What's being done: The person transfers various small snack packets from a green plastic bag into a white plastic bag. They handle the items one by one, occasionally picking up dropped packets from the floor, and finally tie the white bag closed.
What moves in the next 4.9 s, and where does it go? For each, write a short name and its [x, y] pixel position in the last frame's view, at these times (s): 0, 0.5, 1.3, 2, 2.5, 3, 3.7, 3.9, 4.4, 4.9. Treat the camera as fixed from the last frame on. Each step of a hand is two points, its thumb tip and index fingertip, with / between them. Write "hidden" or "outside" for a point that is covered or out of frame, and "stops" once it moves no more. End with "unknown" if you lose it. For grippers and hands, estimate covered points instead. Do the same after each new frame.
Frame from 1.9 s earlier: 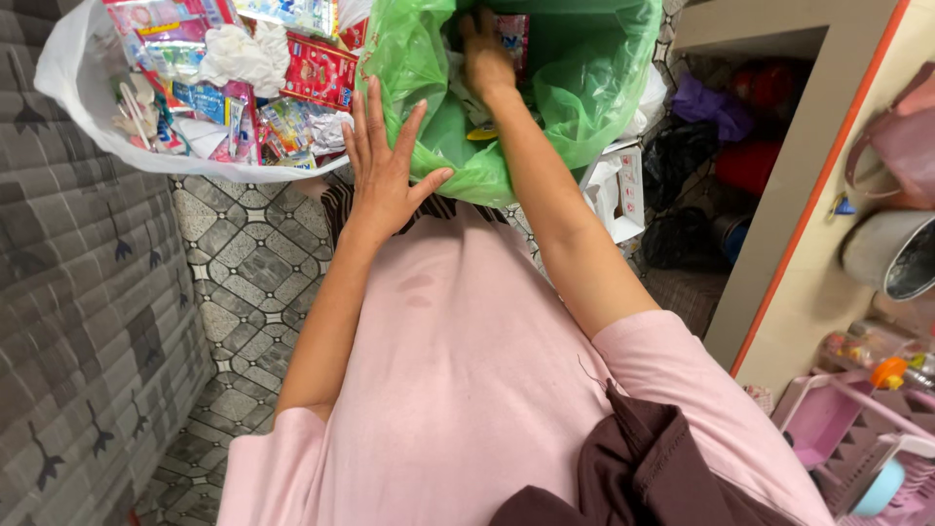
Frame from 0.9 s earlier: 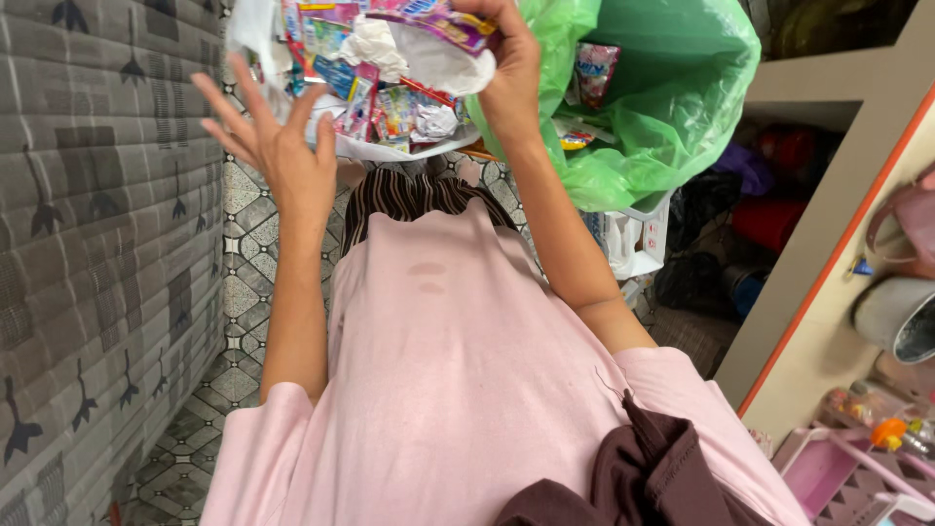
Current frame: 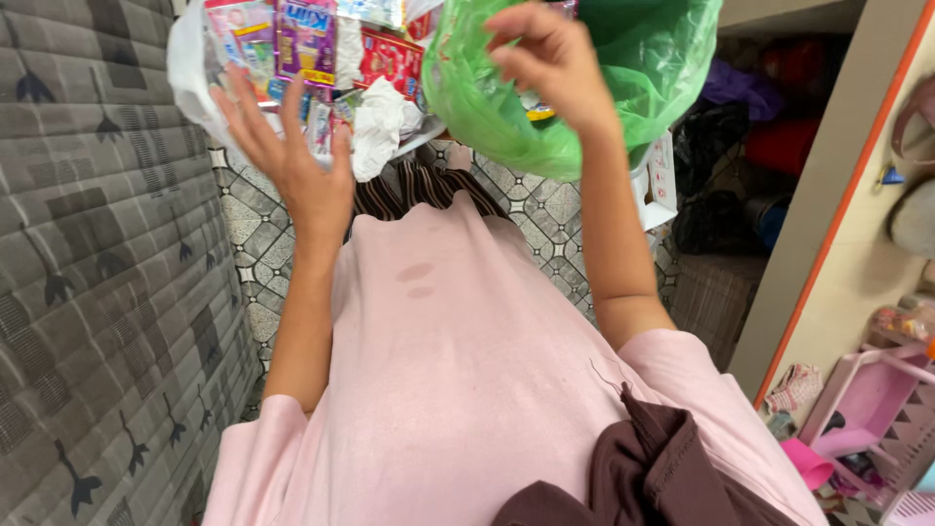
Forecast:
pink-red sachet bunched with tissue: [554, 25] [554, 25] [569, 42] [332, 55] [255, 55] stops
long orange-yellow snack wrapper: [539, 111] [539, 111] [539, 111] [539, 111] [539, 111] [539, 111] [585, 79] [558, 72] [271, 101] [271, 101]
left hand: [345, 131]/[308, 87] [529, 177]/[519, 128] [527, 178]/[528, 157] [287, 142]/[252, 108] [293, 146]/[251, 101] [509, 173]/[499, 108] [519, 189]/[504, 112] [447, 156]/[433, 106] [306, 151]/[285, 118] [504, 171]/[484, 93]
right hand: [503, 61]/[495, 33] [510, 125]/[511, 116] [568, 53]/[570, 35] [341, 74]/[317, 38] [356, 107]/[338, 55] [540, 87]/[539, 68] [599, 89]/[584, 41] [586, 97]/[569, 41] [347, 108]/[325, 61] [535, 56]/[539, 24]

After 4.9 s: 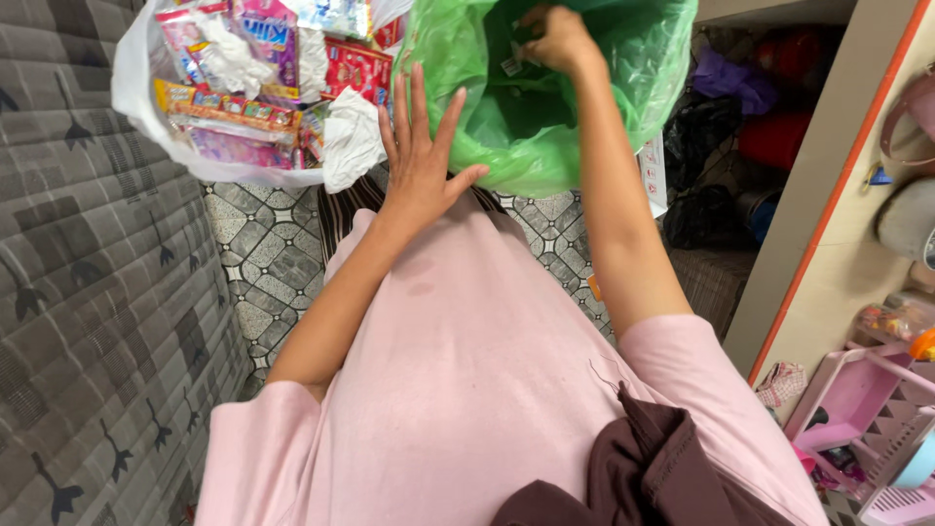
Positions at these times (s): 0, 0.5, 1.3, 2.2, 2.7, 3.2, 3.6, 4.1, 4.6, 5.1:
white plastic bag: [260, 91] [260, 91] [260, 91] [236, 67] [227, 85] [180, 77] [189, 97] [189, 78] [221, 80] [236, 182]
small silvery wrapper: [513, 64] [504, 47] [389, 26] outside hidden hidden hidden hidden hidden hidden
left hand: [485, 172]/[460, 91] [484, 172]/[454, 101] [234, 114]/[125, 77] outside [170, 52]/outside [164, 104]/[152, 82] [93, 102]/[78, 64] [157, 86]/[119, 9] [155, 94]/[125, 54] [151, 211]/[130, 195]
right hand: [520, 53]/[524, 19] [493, 48]/[506, 37] [396, 42]/outside [376, 24]/[350, 10] [329, 52]/[337, 48] [252, 100]/[223, 86] [165, 98]/[103, 33] [185, 95]/[186, 83] [257, 133]/[261, 121] [234, 257]/[215, 248]

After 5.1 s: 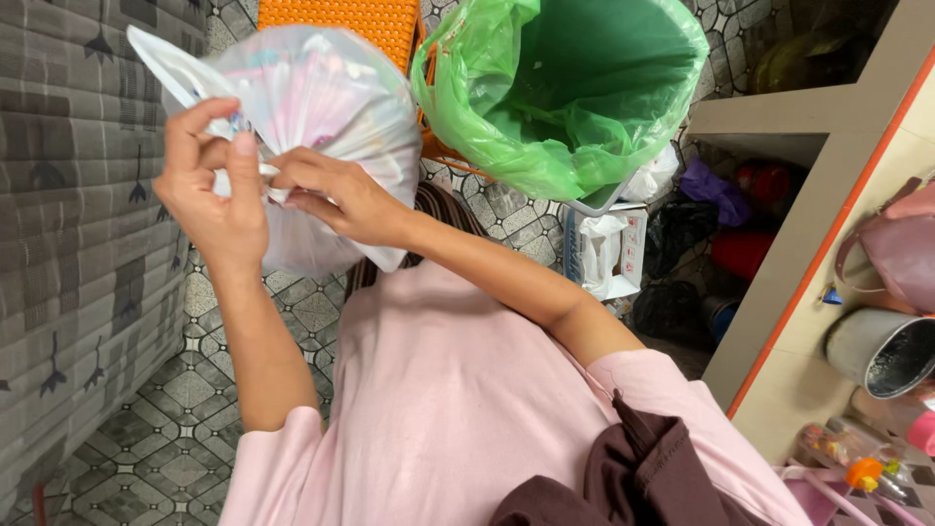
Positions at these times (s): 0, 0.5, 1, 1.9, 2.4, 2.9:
white plastic bag: [307, 146] [430, 222] [615, 271] [736, 53] outside outside
left hand: [250, 135]/[237, 116] [468, 245]/[473, 217] [581, 266]/[597, 239] [788, 119]/[812, 103] [815, 113]/[839, 99] outside
right hand: [292, 207]/[280, 192] [450, 282]/[449, 275] [715, 304]/[723, 308] [826, 40]/[829, 34] [741, 13]/outside [690, 175]/[684, 167]

